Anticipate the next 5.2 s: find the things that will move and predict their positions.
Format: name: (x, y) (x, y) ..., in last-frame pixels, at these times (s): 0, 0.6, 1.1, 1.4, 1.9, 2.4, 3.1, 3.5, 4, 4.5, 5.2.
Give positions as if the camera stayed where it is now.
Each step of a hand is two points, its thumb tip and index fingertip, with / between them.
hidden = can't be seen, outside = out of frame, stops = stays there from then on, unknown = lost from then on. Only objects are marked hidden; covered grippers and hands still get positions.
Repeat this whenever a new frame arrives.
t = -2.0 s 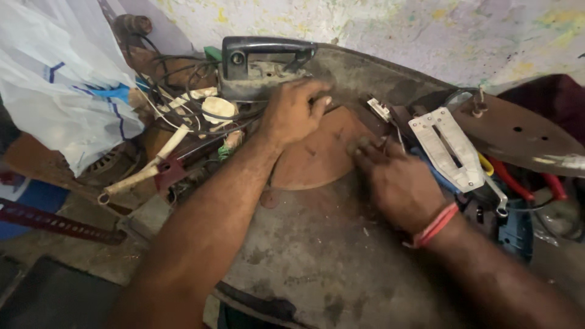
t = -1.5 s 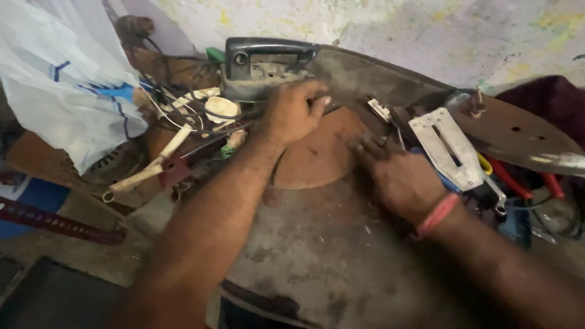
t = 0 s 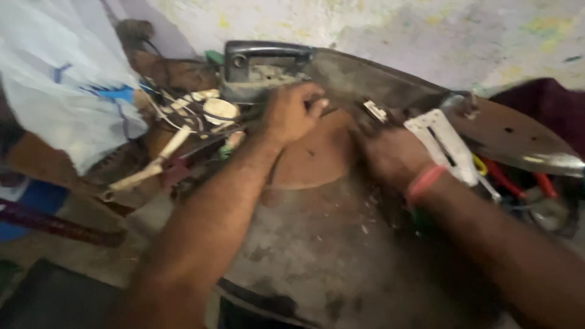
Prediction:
small piece of sandpaper: hidden (352, 136) (354, 136) (347, 116) (344, 113) (352, 115) (351, 153) (355, 149) (354, 157) (361, 139) (332, 164)
left hand: (324, 101)/(321, 90) (320, 104)/(319, 93) (322, 105)/(319, 95) (323, 104)/(321, 94) (323, 105)/(321, 96) (326, 105)/(324, 94) (326, 106)/(323, 96) (325, 107)/(322, 97) (323, 109)/(323, 100) (327, 111)/(325, 102) (323, 110)/(321, 99)
right hand: (367, 148)/(351, 129) (376, 178)/(349, 140) (370, 175)/(349, 139) (360, 142)/(345, 127) (356, 138)/(359, 143) (361, 140)/(350, 128) (355, 177)/(352, 153) (353, 165)/(357, 139) (354, 179)/(356, 155) (353, 167)/(354, 145) (346, 195)/(343, 180)

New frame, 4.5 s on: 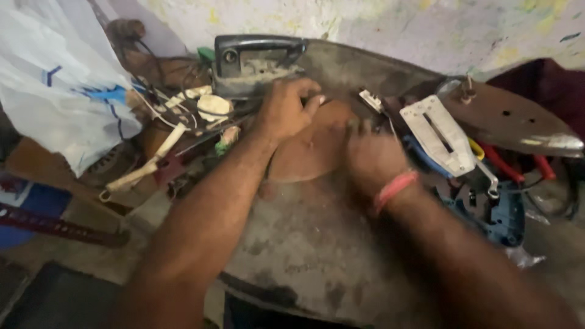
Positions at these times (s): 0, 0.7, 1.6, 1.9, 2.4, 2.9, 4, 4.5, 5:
small piece of sandpaper: (356, 125) (328, 152) (292, 148) (287, 161) (273, 150) (288, 124) (288, 146) (290, 139) (288, 130)
left hand: (321, 97)/(319, 88) (317, 96)/(315, 85) (308, 79)/(304, 71) (308, 76)/(305, 70) (305, 73)/(304, 69) (306, 73)/(305, 68) (307, 82)/(306, 77) (310, 83)/(308, 77) (312, 84)/(310, 77)
right hand: (349, 154)/(350, 132) (342, 183)/(340, 168) (299, 185)/(283, 161) (299, 184)/(273, 161) (287, 183)/(285, 179) (290, 172)/(293, 167) (287, 178)/(280, 150) (294, 178)/(294, 166) (296, 161)/(294, 156)

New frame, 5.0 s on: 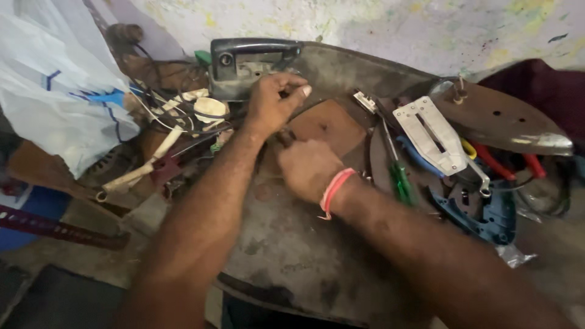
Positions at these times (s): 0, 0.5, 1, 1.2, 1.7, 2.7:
small piece of sandpaper: (284, 136) (328, 141) (304, 155) (310, 153) hidden hidden
left hand: (307, 90)/(305, 84) (308, 91)/(305, 84) (308, 96)/(303, 88) (308, 97)/(302, 88) (315, 118)/(304, 95) (327, 114)/(294, 64)
right hand: (293, 167)/(291, 162) (321, 183)/(326, 186) (301, 187)/(306, 178) (329, 186)/(336, 188) (376, 110)/(369, 85) (356, 112)/(369, 112)

